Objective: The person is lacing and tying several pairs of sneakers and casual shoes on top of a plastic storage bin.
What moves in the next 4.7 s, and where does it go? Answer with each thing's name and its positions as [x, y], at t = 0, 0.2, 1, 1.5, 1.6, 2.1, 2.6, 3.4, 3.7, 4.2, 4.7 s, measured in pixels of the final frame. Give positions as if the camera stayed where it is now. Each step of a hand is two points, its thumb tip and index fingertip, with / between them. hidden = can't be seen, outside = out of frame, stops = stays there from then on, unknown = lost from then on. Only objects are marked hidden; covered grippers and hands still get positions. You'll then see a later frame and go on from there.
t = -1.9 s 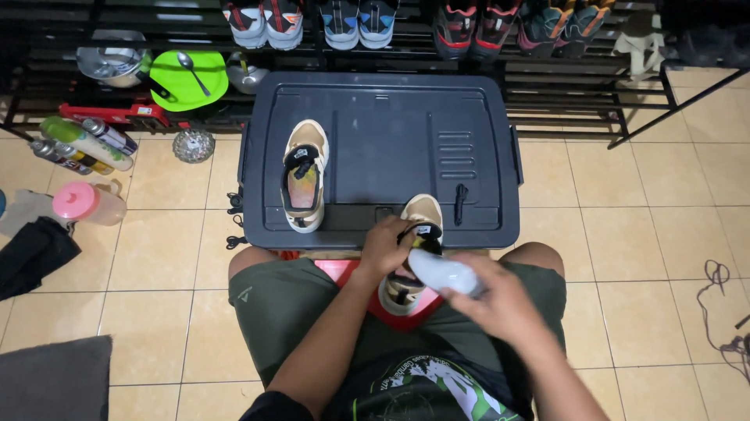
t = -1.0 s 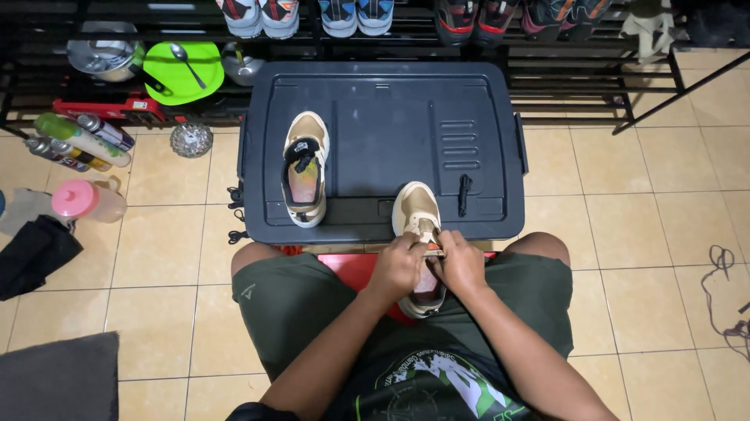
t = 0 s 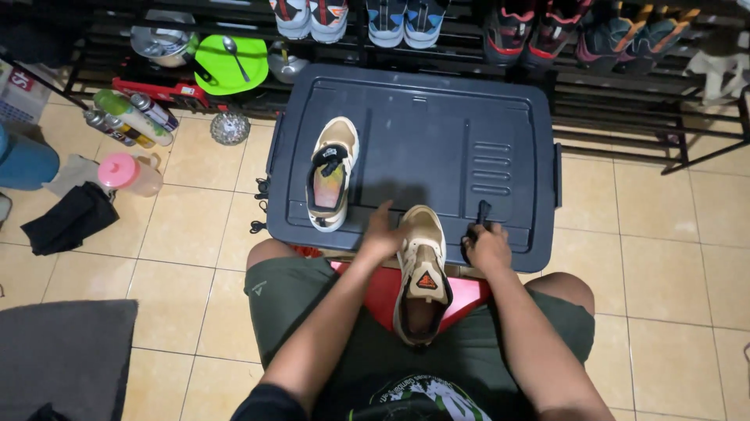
beige sneaker with orange triangle logo: [422, 274] [422, 276] [445, 238] [461, 242] [463, 245] [462, 260] [463, 260] [452, 243] [409, 266] [409, 273] [406, 281]
black shoelace: [482, 214] [482, 214] hidden hidden hidden hidden hidden hidden hidden [465, 247] [432, 235]
left hand: [413, 218]/[392, 201] [447, 231]/[428, 219] [386, 213]/[375, 209] [415, 254]/[400, 226] [414, 254]/[403, 226] [426, 259]/[431, 268] [430, 264]/[426, 258] [401, 240]/[386, 232] [396, 227]/[364, 212] [411, 236]/[393, 214] [437, 252]/[431, 241]
right hand: [465, 241]/[472, 231] [469, 247]/[475, 233] [511, 232]/[506, 226] [536, 223]/[505, 218] [539, 222]/[505, 217] [511, 224]/[494, 226] [509, 228]/[496, 229] [510, 232]/[499, 230] [442, 292]/[447, 279] [468, 257]/[474, 245] [444, 252]/[448, 237]

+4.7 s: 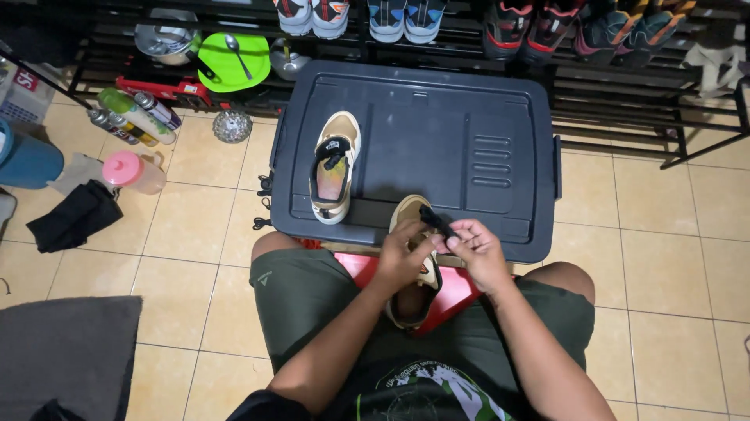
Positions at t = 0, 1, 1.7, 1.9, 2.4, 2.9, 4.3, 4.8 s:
black shoelace: [436, 223] [452, 249] [454, 254] [452, 261] [453, 263] [444, 247] [426, 235] [403, 225]
left hand: [441, 238]/[435, 229] [440, 248]/[437, 241] [447, 255]/[446, 245] [453, 262]/[448, 252] [445, 262]/[448, 260] [435, 248]/[437, 240] [436, 246]/[427, 214] [413, 230]/[409, 225]
right hand: [448, 241]/[452, 226] [453, 249]/[454, 231] [453, 247]/[449, 237] [459, 258]/[444, 240] [463, 246]/[453, 245] [464, 243]/[461, 239] [436, 251]/[432, 250] [465, 232]/[463, 234]

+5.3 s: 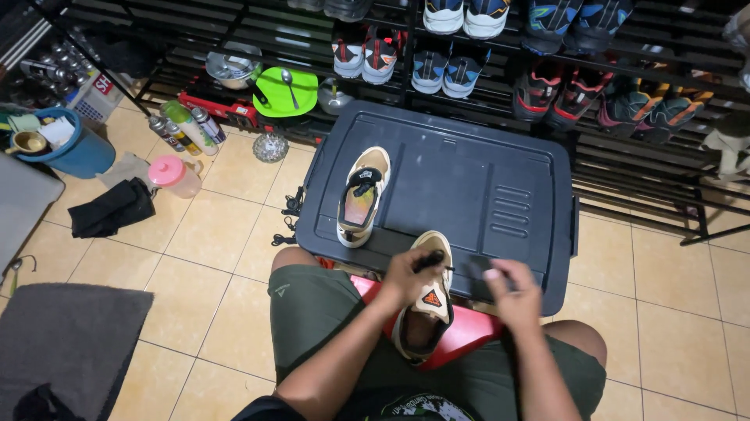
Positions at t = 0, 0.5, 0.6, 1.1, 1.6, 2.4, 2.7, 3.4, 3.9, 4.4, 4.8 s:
black shoelace: [429, 260] [444, 266] [440, 264] [431, 260] [446, 274] [437, 260] [446, 263] [444, 260] [443, 268] [448, 256] [435, 242]
left hand: [445, 266]/[440, 258] [450, 279]/[445, 263] [449, 278]/[444, 260] [432, 271]/[434, 256] [448, 281]/[451, 266] [442, 274]/[438, 252] [449, 278]/[448, 258] [444, 276]/[444, 262] [449, 274]/[448, 258] [438, 267]/[440, 247] [408, 240]/[412, 243]
right hand: [490, 273]/[493, 262] [460, 280]/[456, 283] [463, 279]/[459, 280] [490, 271]/[485, 270] [452, 284]/[451, 285] [474, 274]/[469, 273] [447, 281]/[446, 284] [484, 270]/[482, 279] [459, 278]/[455, 284] [476, 274]/[472, 277] [494, 269]/[487, 272]

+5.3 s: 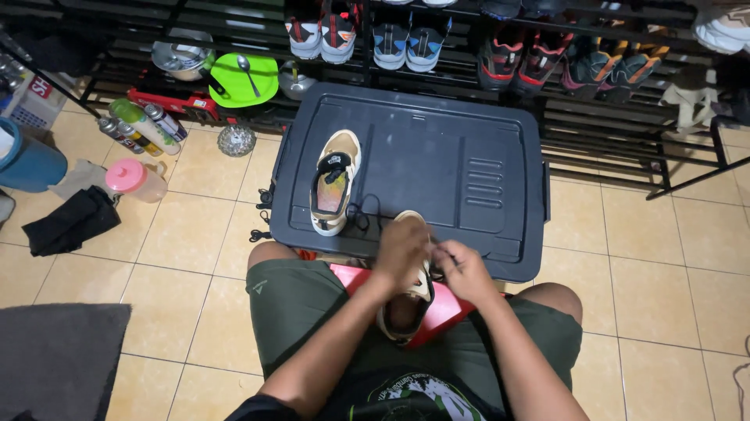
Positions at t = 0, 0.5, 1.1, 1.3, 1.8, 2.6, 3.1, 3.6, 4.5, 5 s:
black shoelace: [370, 215] [434, 238] [449, 205] [435, 193] [438, 222] [448, 215] [460, 215] [462, 216] stops
left hand: [433, 245]/[431, 234] [394, 244]/[392, 247] [409, 237]/[409, 239] [405, 240]/[405, 241] [378, 231]/[380, 235] [401, 237]/[403, 240] [410, 241]/[412, 243] [408, 251]/[395, 241] [401, 262]/[402, 249] [403, 262]/[402, 256]
right hand: [437, 252]/[431, 252] [490, 227]/[487, 228] [428, 232]/[424, 219] [426, 237]/[418, 239] [485, 224]/[486, 215] [462, 229]/[465, 212] [438, 243]/[433, 234] [428, 240]/[422, 235] [408, 238]/[410, 244] [404, 240]/[405, 245]

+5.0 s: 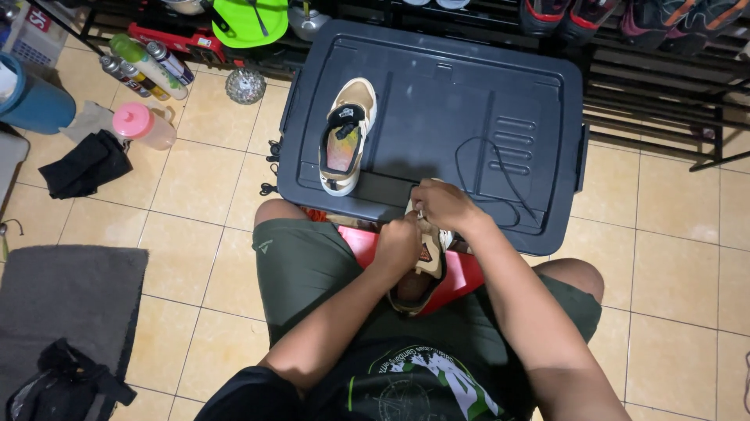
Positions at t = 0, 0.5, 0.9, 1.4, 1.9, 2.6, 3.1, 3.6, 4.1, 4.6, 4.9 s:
right hand: [417, 205]/[418, 211] [416, 210]/[415, 211] [418, 210]/[416, 208] [417, 208]/[417, 214] [421, 226]/[417, 216] [424, 221]/[420, 203] [422, 221]/[434, 202] [422, 222]/[428, 219] stops

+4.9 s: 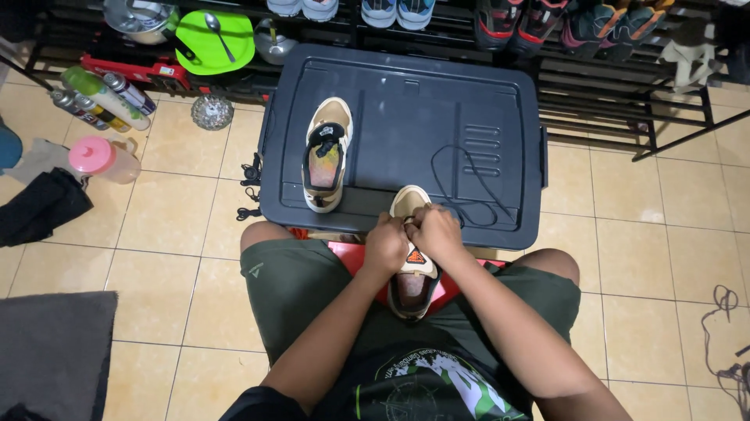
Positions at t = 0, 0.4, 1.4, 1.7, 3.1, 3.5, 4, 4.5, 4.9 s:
black shoelace: [464, 187] [464, 188] [456, 208] [465, 201] [461, 195] [448, 205] [417, 180] [382, 187] [398, 192]
left hand: [401, 232]/[402, 228] [399, 227]/[402, 225] [405, 231]/[406, 215] [472, 292]/[471, 288] [377, 204]/[382, 201] [450, 201]/[454, 193] [298, 164]/[306, 168] [429, 194]/[439, 190] [355, 162]/[357, 156]
right hand: [408, 227]/[413, 227] [406, 226]/[414, 218] [526, 298]/[530, 302] [509, 291]/[507, 299] [598, 194]/[598, 193] [456, 203]/[446, 201] [520, 199]/[518, 200] [468, 206]/[466, 210] [477, 227]/[476, 228]

